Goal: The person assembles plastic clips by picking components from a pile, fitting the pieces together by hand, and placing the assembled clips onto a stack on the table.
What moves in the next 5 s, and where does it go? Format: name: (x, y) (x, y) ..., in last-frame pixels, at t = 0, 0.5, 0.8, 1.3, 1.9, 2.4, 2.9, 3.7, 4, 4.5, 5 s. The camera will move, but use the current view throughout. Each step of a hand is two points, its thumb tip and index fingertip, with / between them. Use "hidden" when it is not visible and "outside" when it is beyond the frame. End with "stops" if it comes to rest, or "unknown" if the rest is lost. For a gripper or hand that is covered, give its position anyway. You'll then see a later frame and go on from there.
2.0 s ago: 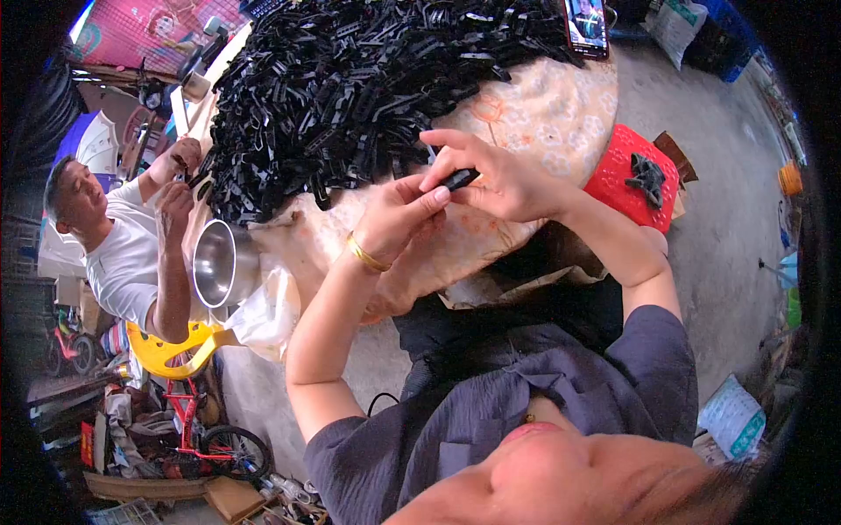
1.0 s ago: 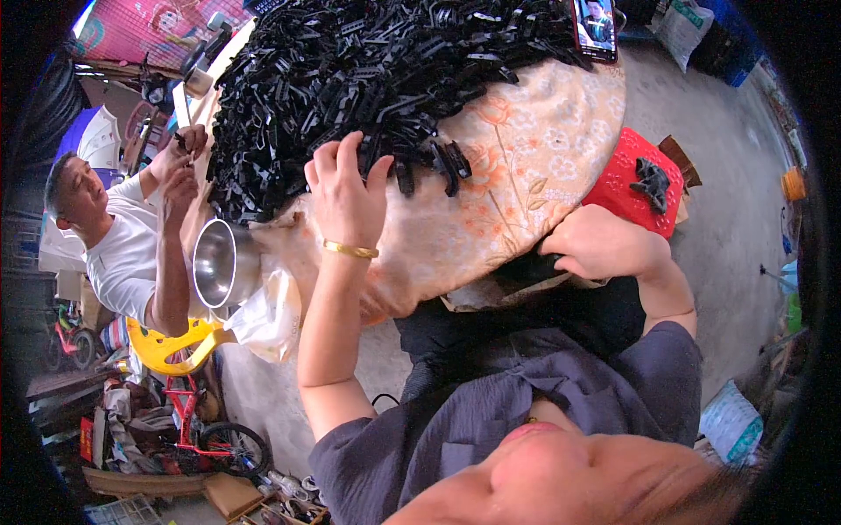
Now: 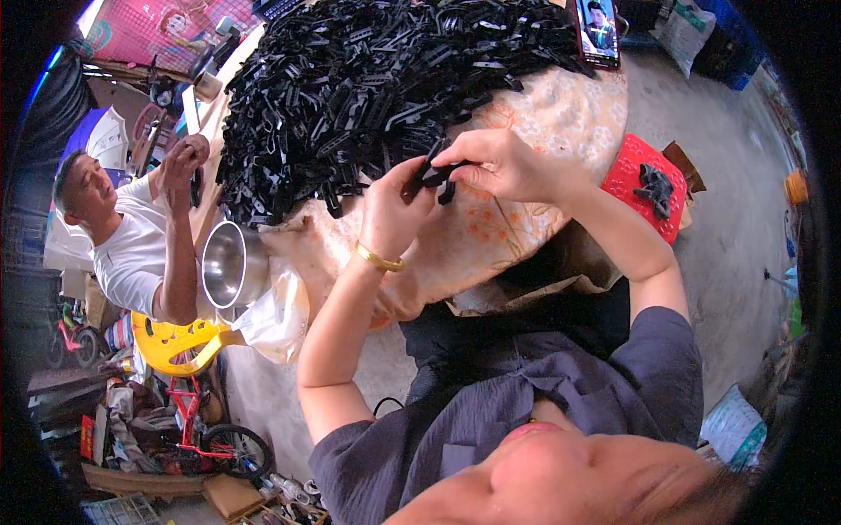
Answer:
black plastic clip: (431, 172) (448, 183) (466, 195) hidden hidden hidden hidden hidden hidden hidden hidden
black plastic clip: hidden hidden hidden hidden (394, 147) (404, 160) (398, 161) (536, 272) hidden hidden hidden
black plastic clip: hidden hidden hidden hidden hidden hidden hidden hidden (402, 184) (412, 165) (423, 150)
left hand: (430, 186)/(425, 161) (445, 197)/(437, 170) (465, 214)/(459, 182) (405, 178)/(384, 146) (372, 161)/(382, 150) (427, 164)/(394, 138) (407, 167)/(399, 139) (414, 170)/(395, 163) (411, 175)/(397, 170) (406, 158)/(406, 152) (402, 153)/(410, 139)
right hand: (456, 179)/(443, 164) (464, 193)/(450, 162) (481, 205)/(465, 178) (544, 253)/(542, 237) (426, 137)/(413, 117) (421, 167)/(415, 148) (427, 179)/(412, 160) (559, 270)/(540, 260) (550, 251)/(542, 235) (483, 104)/(472, 96) (440, 157)/(428, 144)

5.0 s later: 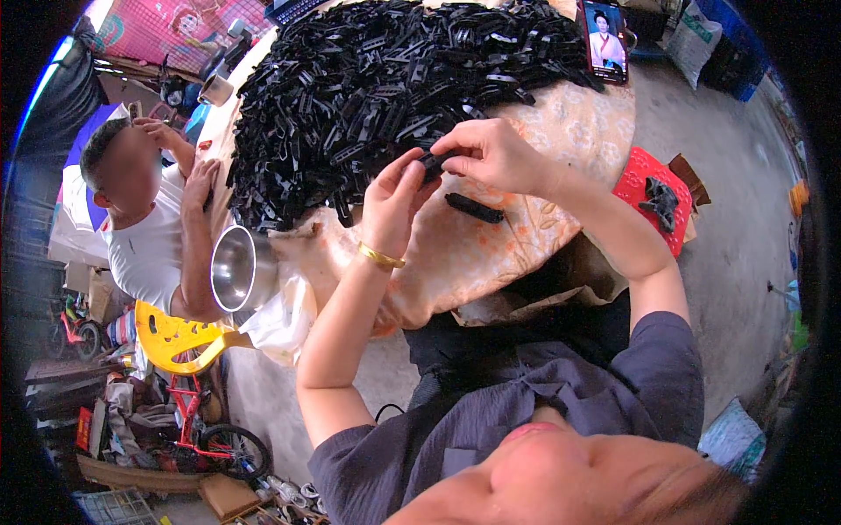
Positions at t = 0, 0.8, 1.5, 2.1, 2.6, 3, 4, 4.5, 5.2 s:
black plastic clip: (474, 209) (474, 209) (443, 187) (443, 176) (435, 174) (446, 186) hidden hidden hidden
black plastic clip: (434, 161) (479, 192) hidden hidden hidden hidden hidden hidden hidden
left hand: (413, 163)/(421, 150) (467, 204)/(454, 159) (441, 179)/(431, 163) (421, 170)/(437, 159) (437, 177)/(436, 160) (446, 187)/(445, 167) (371, 174)/(360, 151) (379, 170)/(368, 148) (432, 177)/(422, 152)
right hand: (450, 169)/(439, 156) (514, 203)/(496, 184) (523, 99)/(523, 85) (458, 187)/(457, 174) (459, 178)/(453, 166) (456, 194)/(454, 171) (581, 265)/(581, 248) (510, 116)/(509, 104) (448, 178)/(434, 153)

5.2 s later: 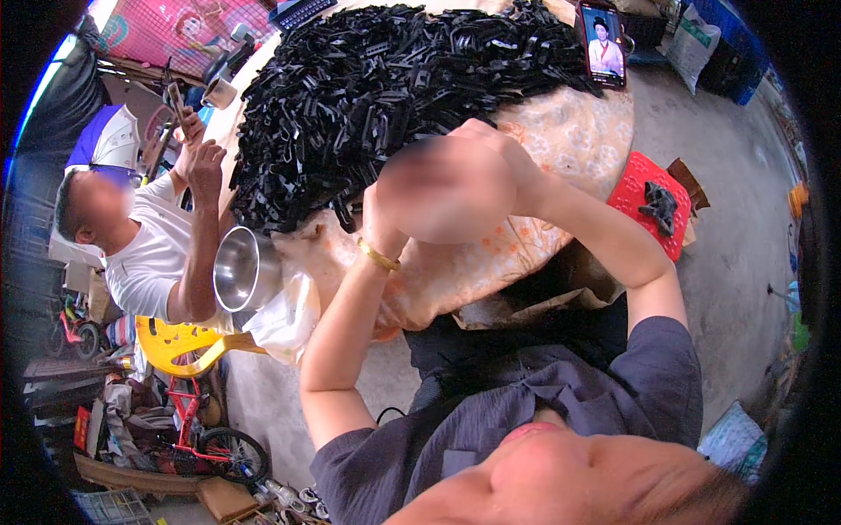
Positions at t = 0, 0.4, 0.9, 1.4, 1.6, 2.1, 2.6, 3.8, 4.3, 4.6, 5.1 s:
black plastic clip: hidden hidden hidden hidden hidden (399, 157) (424, 168) (483, 232) (489, 225) stops
left hand: (435, 181)/(425, 157) (457, 203)/(457, 173) (410, 185)/(386, 169) (436, 193)/(411, 186) (429, 195)/(404, 179) (385, 175)/(369, 147) (419, 182)/(407, 161) (370, 220)/(327, 191) (447, 179)/(423, 139) (433, 152)/(435, 138) (404, 132)/(398, 117)
right hand: (451, 182)/(437, 157) (474, 206)/(461, 183) (585, 270)/(583, 251) (513, 101)/(510, 86) (511, 102)/(510, 92) (442, 119)/(433, 104) (432, 177)/(424, 158) (469, 221)/(464, 208) (468, 158)/(447, 153) (490, 167)/(471, 148) (491, 159)/(468, 146)

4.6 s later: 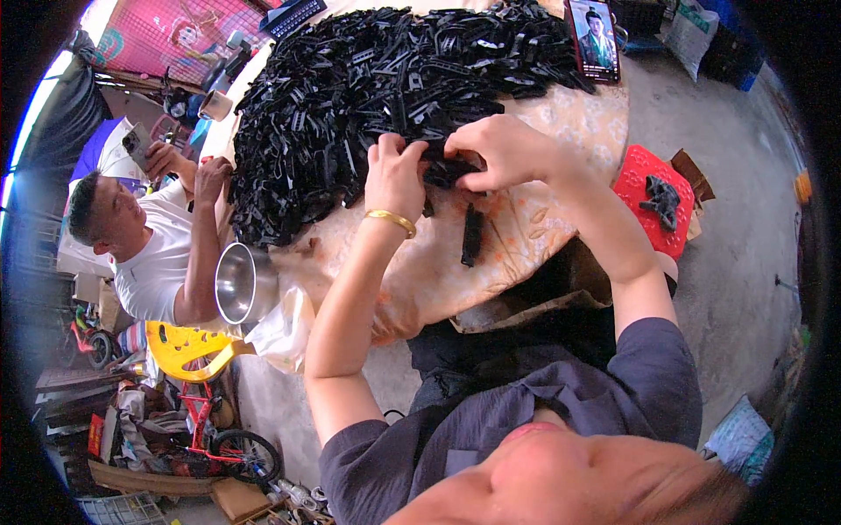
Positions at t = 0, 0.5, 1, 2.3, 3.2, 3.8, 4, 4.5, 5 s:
black plastic clip: hidden (392, 146) (428, 148) (486, 196) stops
black plastic clip: hidden hidden hidden (452, 161) (418, 150) (423, 161) (439, 165) (445, 223) (445, 223)
left hand: (419, 160)/(420, 145) (387, 142)/(381, 127) (416, 153)/(414, 133) (457, 177)/(460, 154) (415, 149)/(417, 137) (435, 163)/(419, 131) (430, 159)/(409, 128) (363, 171)/(347, 156) (390, 146)/(374, 133)
right hand: (477, 173)/(456, 154) (478, 163)/(454, 151) (441, 134)/(434, 125) (474, 167)/(469, 148) (448, 156)/(437, 143) (448, 172)/(438, 141) (461, 175)/(448, 153) (435, 187)/(427, 171) (445, 153)/(435, 134)

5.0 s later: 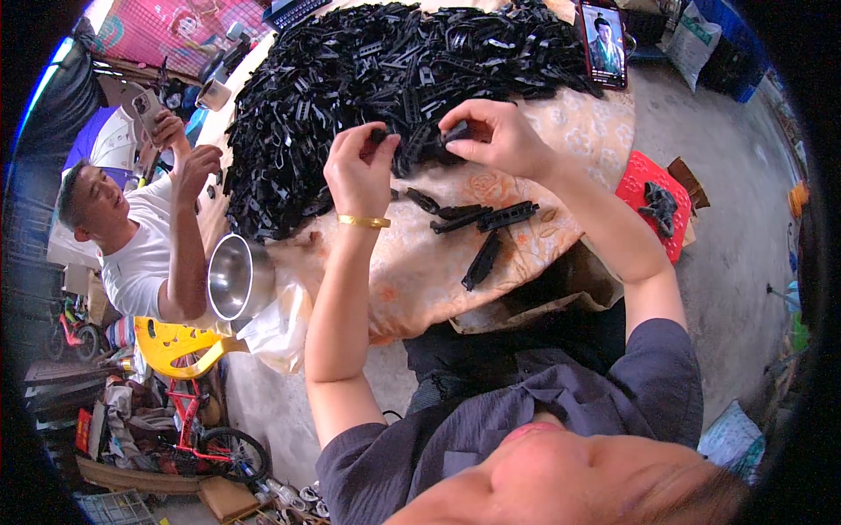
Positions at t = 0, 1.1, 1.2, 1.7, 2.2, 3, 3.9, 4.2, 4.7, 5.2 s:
black plastic clip: (455, 133) (450, 146) (456, 182) (469, 195) (481, 208) stops
black plastic clip: (422, 201) (422, 201) (422, 201) (424, 203) (444, 147) (441, 150) hidden hidden hidden hidden
black plastic clip: hidden hidden hidden hidden hidden hidden hidden (428, 147) (417, 149) (451, 141)
left hand: (398, 141)/(381, 126) (422, 141)/(419, 122) (412, 142)/(394, 127) (385, 138)/(372, 121) (397, 133)/(427, 133) (442, 159)/(436, 142) (448, 171)/(467, 157) (433, 144)/(418, 132) (401, 128)/(419, 135) (429, 153)/(432, 146)
right hand: (454, 150)/(445, 130) (461, 155)/(442, 133) (473, 176)/(460, 170) (429, 220)/(418, 196) (440, 160)/(429, 140) (459, 153)/(445, 138) (543, 81)/(534, 62) (535, 100)/(534, 87) (432, 143)/(410, 122) (445, 155)/(430, 140)

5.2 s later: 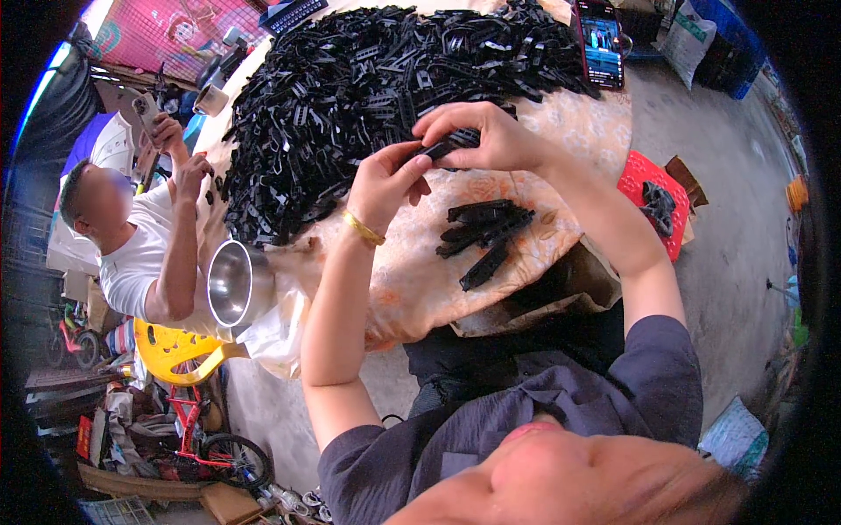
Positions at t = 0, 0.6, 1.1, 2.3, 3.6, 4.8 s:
black plastic clip: (449, 144) (477, 189) (475, 200) stops
black plastic clip: hidden hidden (449, 162) (429, 152) (480, 193) (480, 193)
black plastic clip: hidden hidden hidden hidden (465, 164) (435, 128)
left hand: (427, 157)/(431, 149) (474, 195)/(472, 171) (427, 162)/(429, 155) (429, 154)/(435, 145) (445, 172)/(449, 161) (418, 143)/(428, 137)
right hand: (444, 158)/(428, 143) (482, 71)/(476, 67) (522, 72)/(523, 64) (447, 154)/(427, 143) (466, 111)/(466, 104) (442, 136)/(429, 116)

